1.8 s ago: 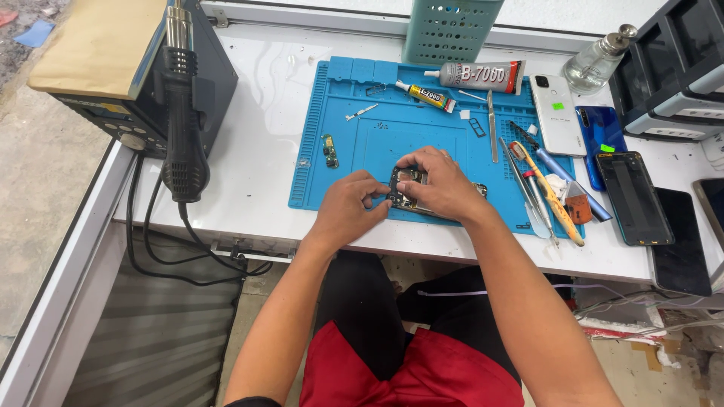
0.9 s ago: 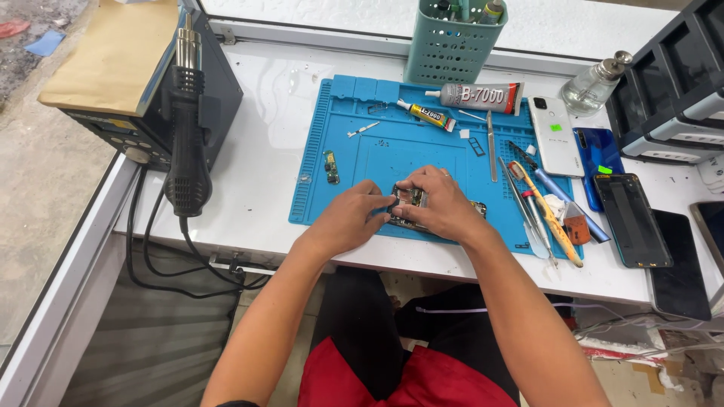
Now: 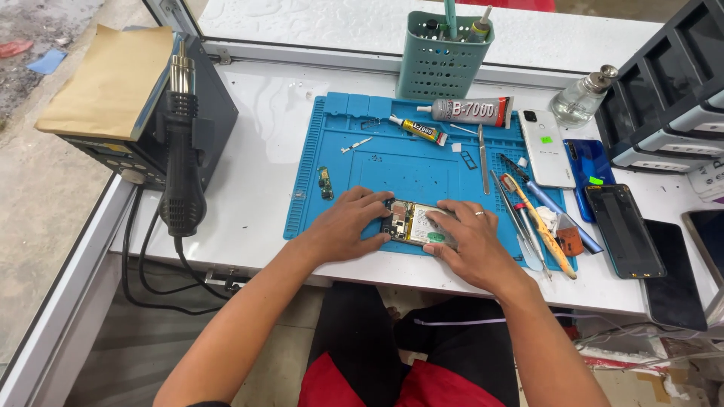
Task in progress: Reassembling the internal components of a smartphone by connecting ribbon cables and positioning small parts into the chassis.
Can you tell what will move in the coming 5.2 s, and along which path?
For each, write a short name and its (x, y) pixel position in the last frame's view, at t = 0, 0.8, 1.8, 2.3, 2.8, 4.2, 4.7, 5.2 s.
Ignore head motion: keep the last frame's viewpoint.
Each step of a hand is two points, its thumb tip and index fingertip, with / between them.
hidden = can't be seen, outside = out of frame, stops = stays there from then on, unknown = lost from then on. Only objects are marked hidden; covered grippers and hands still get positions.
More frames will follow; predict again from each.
silver precision screwdriver with red cap: (533, 236) (533, 236) (523, 222) (544, 202) (414, 177) (450, 182) (485, 193) (491, 201)
left hand: (388, 237)/(383, 220) (388, 223)/(386, 218) (389, 225)/(389, 214) (387, 225)/(387, 209) (389, 223)/(388, 214) (388, 206)/(390, 190) (431, 195)/(430, 192) (426, 199)/(430, 198)
right hand: (428, 245)/(429, 217) (537, 213)/(532, 205) (529, 225)/(537, 241) (547, 186)/(551, 189) (429, 170)/(438, 156) (467, 167)/(476, 157) (475, 181)/(503, 161) (480, 193)/(517, 169)

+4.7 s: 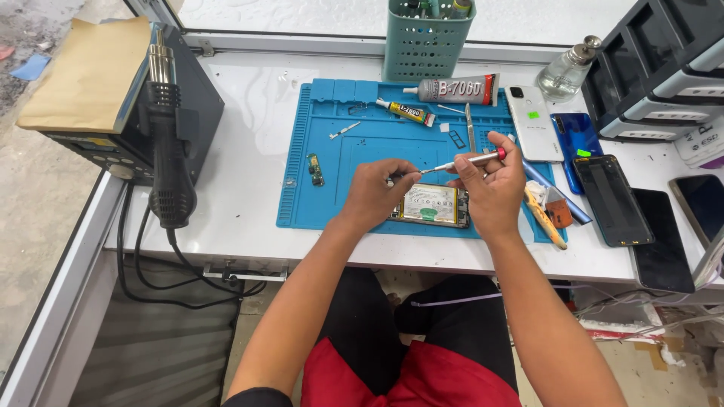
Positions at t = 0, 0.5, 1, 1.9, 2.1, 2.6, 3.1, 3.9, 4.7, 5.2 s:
silver precision screwdriver with red cap: (462, 162) (466, 170) (464, 172) (456, 183) (451, 186) (424, 190) (411, 192) (400, 182) (404, 174) (399, 176)
left hand: (418, 175)/(417, 173) (413, 179)/(417, 179) (412, 180)/(416, 181) (404, 179)/(413, 182) (378, 164)/(390, 162) (380, 205)/(387, 198) (378, 206)/(388, 201) (374, 205)/(383, 186) (370, 212)/(382, 180) (370, 212)/(380, 180)
right hand: (460, 158)/(487, 136) (465, 170)/(501, 144) (465, 174)/(496, 149) (454, 185)/(497, 155) (449, 190)/(494, 155) (414, 199)/(446, 160) (401, 203)/(420, 164) (390, 195)/(393, 155) (392, 187)/(400, 146) (389, 189)/(399, 147)

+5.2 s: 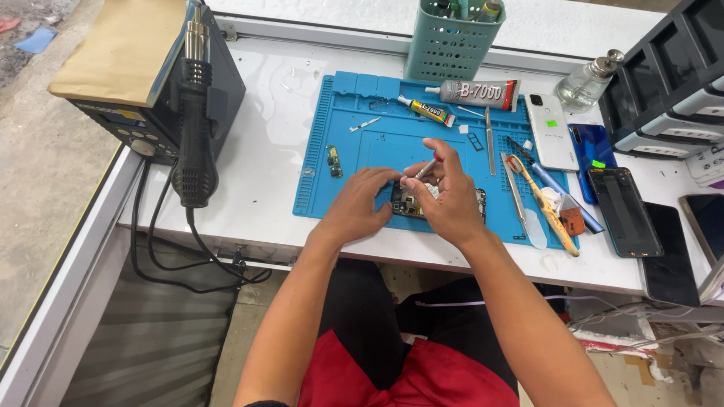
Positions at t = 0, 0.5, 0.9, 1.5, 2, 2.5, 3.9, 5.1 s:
silver precision screwdriver with red cap: (423, 171) (416, 178) (410, 174) (411, 176) (415, 176) (439, 174) (443, 180) (445, 184)
left hand: (388, 205)/(400, 174) (388, 206)/(402, 175) (386, 208)/(403, 178) (388, 207)/(402, 176) (391, 204)/(401, 183) (395, 193)/(401, 187) (392, 188)/(400, 186) (381, 184)/(395, 176)
right hand: (411, 183)/(426, 142) (396, 185)/(408, 156) (393, 179)/(405, 150) (393, 182)/(409, 156) (401, 184)/(412, 150) (429, 177)/(460, 149) (431, 182)/(466, 156) (431, 186)/(468, 162)

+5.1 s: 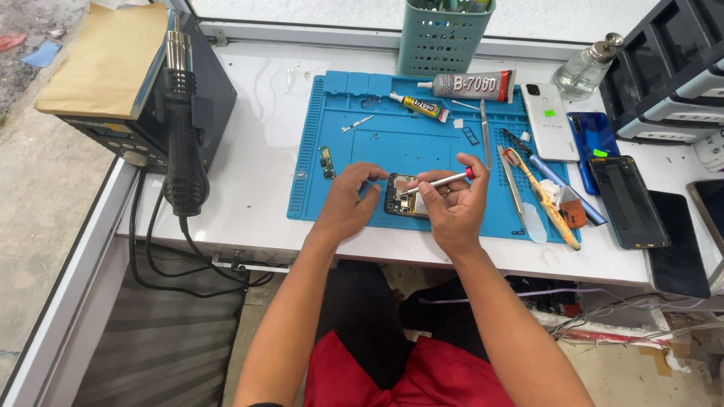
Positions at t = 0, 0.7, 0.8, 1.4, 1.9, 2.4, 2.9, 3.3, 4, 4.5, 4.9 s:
silver precision screwdriver with red cap: (437, 183) (425, 191) (409, 193) (392, 180) (397, 182) (397, 183) (411, 177) (434, 174) (432, 178) (442, 178) (436, 180)
left hand: (374, 184)/(388, 176) (386, 200)/(385, 170) (387, 202)/(385, 171) (385, 202)/(386, 173) (387, 202)/(385, 172) (388, 201)/(387, 174) (383, 193)/(390, 177) (391, 201)/(394, 190) (391, 190)/(389, 195) (383, 177)/(384, 189) (381, 177)/(386, 189)
right hand: (423, 186)/(460, 159) (409, 200)/(436, 162) (399, 202)/(412, 163) (377, 194)/(380, 152) (386, 194)/(389, 159) (388, 196)/(385, 159) (397, 190)/(411, 145) (424, 173)/(460, 144) (422, 179)/(458, 148) (434, 179)/(477, 154) (429, 184)/(469, 158)

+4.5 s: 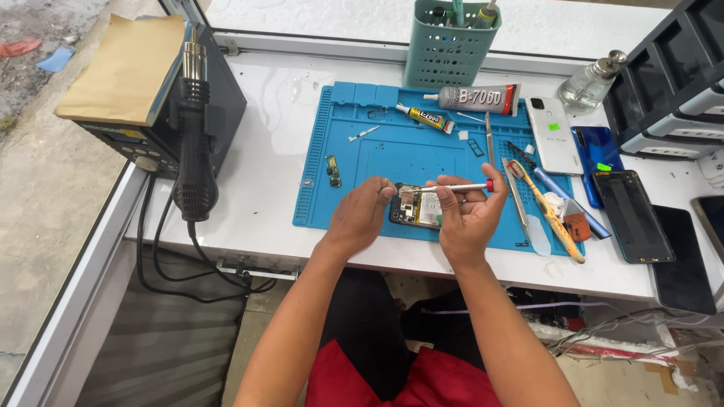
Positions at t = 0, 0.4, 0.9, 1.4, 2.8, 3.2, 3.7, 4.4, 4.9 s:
silver precision screwdriver with red cap: (448, 188) (442, 190) (440, 190) (440, 190) (421, 174) (404, 157) (411, 161) (411, 162) (428, 173)
right hand: (440, 189)/(483, 165) (435, 193)/(476, 169) (433, 194)/(473, 171) (433, 193)/(470, 172) (418, 175)/(438, 142) (400, 164)/(392, 125) (396, 156)/(409, 127) (403, 163)/(406, 126) (415, 177)/(445, 143)

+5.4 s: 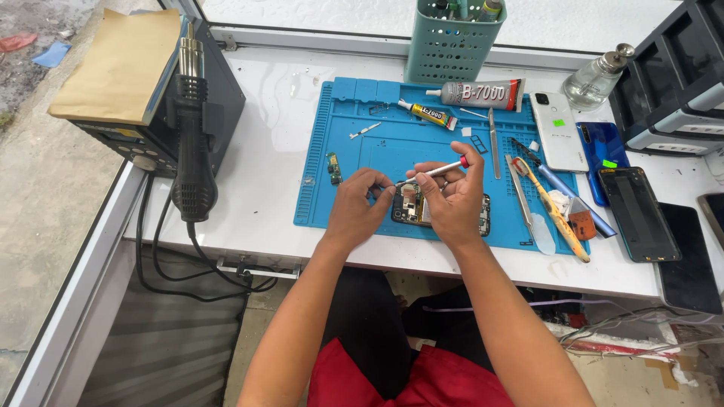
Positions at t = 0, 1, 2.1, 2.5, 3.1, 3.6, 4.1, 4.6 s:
silver precision screwdriver with red cap: (432, 172) (441, 173) (441, 180) (441, 183) (436, 185) (416, 168) (407, 170) (409, 170)
left hand: (393, 189)/(390, 190) (382, 177)/(391, 189) (391, 184)/(394, 193) (378, 183)/(386, 173) (392, 208)/(392, 169) (394, 208)/(391, 169) (393, 207)/(391, 169) (390, 201)/(391, 174)
right hand: (419, 177)/(455, 144) (431, 176)/(470, 147) (430, 183)/(470, 155) (431, 185)/(470, 156) (426, 188)/(459, 156) (392, 176)/(411, 138) (386, 176)/(399, 140) (398, 181)/(400, 140)

